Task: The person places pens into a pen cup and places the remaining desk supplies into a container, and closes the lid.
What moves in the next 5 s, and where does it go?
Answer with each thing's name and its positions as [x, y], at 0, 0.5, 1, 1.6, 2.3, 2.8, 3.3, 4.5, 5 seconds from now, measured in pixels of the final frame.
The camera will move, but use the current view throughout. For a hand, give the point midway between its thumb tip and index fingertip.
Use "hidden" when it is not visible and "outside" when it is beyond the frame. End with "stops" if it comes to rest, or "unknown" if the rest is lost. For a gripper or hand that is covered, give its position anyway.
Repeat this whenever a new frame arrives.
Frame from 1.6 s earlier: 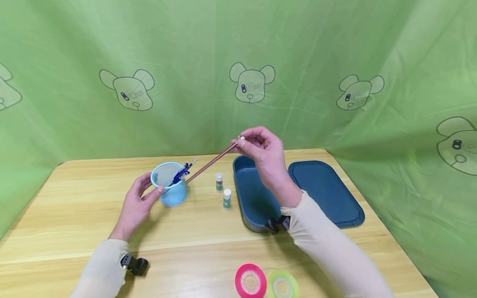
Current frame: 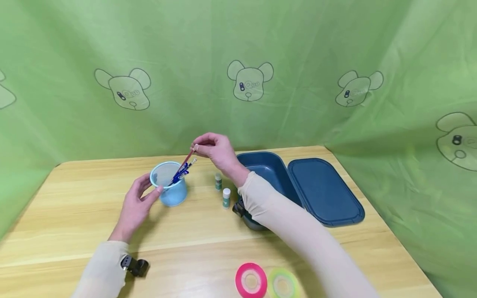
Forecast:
left hand: [170, 179] [170, 181] [170, 182] [169, 182] [180, 194] [245, 238] [260, 255] [262, 273] [261, 269]
right hand: [207, 146] [204, 152] [204, 152] [226, 144] [291, 159] [301, 176] [302, 180] stops

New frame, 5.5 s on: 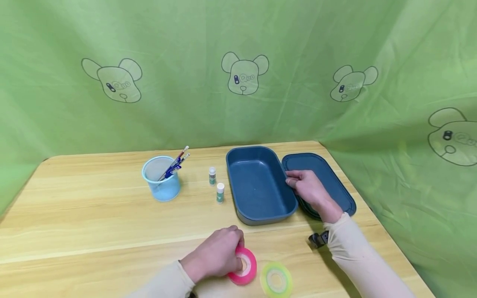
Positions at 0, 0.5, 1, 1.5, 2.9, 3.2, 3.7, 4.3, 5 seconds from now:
pink tape roll: [241, 266] [239, 250] [245, 206] [262, 185] [268, 198] stops
left hand: [250, 256] [247, 241] [252, 199] [268, 180] [274, 193] [272, 193] [281, 188] [269, 235] [283, 261]

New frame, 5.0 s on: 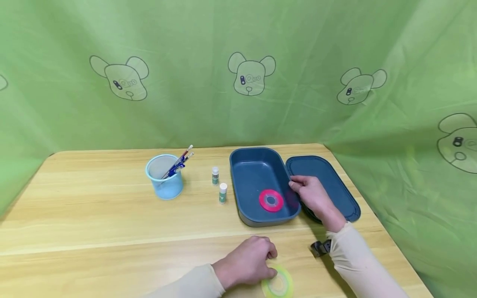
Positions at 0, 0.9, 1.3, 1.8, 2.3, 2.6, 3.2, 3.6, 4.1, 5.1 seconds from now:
yellow-green tape roll: [277, 282] [277, 283] [276, 282] [273, 280] [271, 274] [270, 242] [264, 186] [259, 185] [251, 194] [251, 199]
left hand: [285, 264] [287, 272] [285, 271] [280, 267] [278, 261] [278, 231] [272, 179] [269, 180] [266, 184] [266, 191]

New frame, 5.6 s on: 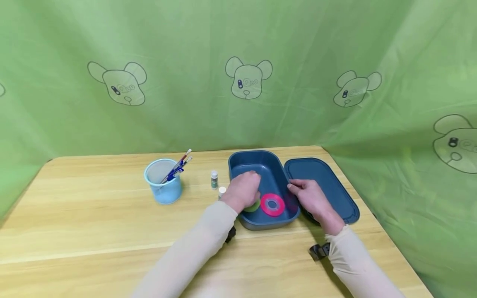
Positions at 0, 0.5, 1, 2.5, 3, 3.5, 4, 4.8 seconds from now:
white and green glue stick: [222, 194] [222, 194] [222, 194] [222, 196] [223, 194] [236, 172] [251, 168] [256, 175]
left hand: [268, 189] [263, 178] [234, 184] [235, 197] [237, 193] [249, 171] [264, 167] [268, 174]

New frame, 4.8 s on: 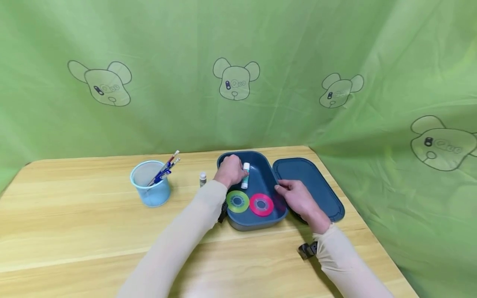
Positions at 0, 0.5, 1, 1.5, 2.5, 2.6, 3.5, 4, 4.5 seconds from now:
white and green glue stick: [245, 175] [257, 181] stops
left hand: [257, 174] [257, 166] [262, 166] [254, 167] [217, 171] [216, 172] [215, 180] stops

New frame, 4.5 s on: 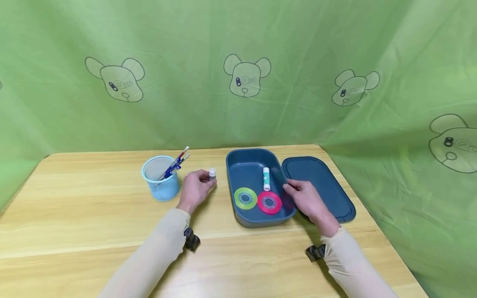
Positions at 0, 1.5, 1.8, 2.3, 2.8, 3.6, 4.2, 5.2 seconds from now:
white and green glue stick: [212, 175] [244, 155] [247, 159] [248, 164] [247, 166] [241, 171] stops
left hand: [226, 179] [258, 155] [261, 159] [262, 165] [258, 167] [256, 158] [242, 155] [239, 197]
right hand: [295, 181] [296, 181] [296, 181] [296, 181] [296, 181] [296, 181] [300, 181] [346, 215]

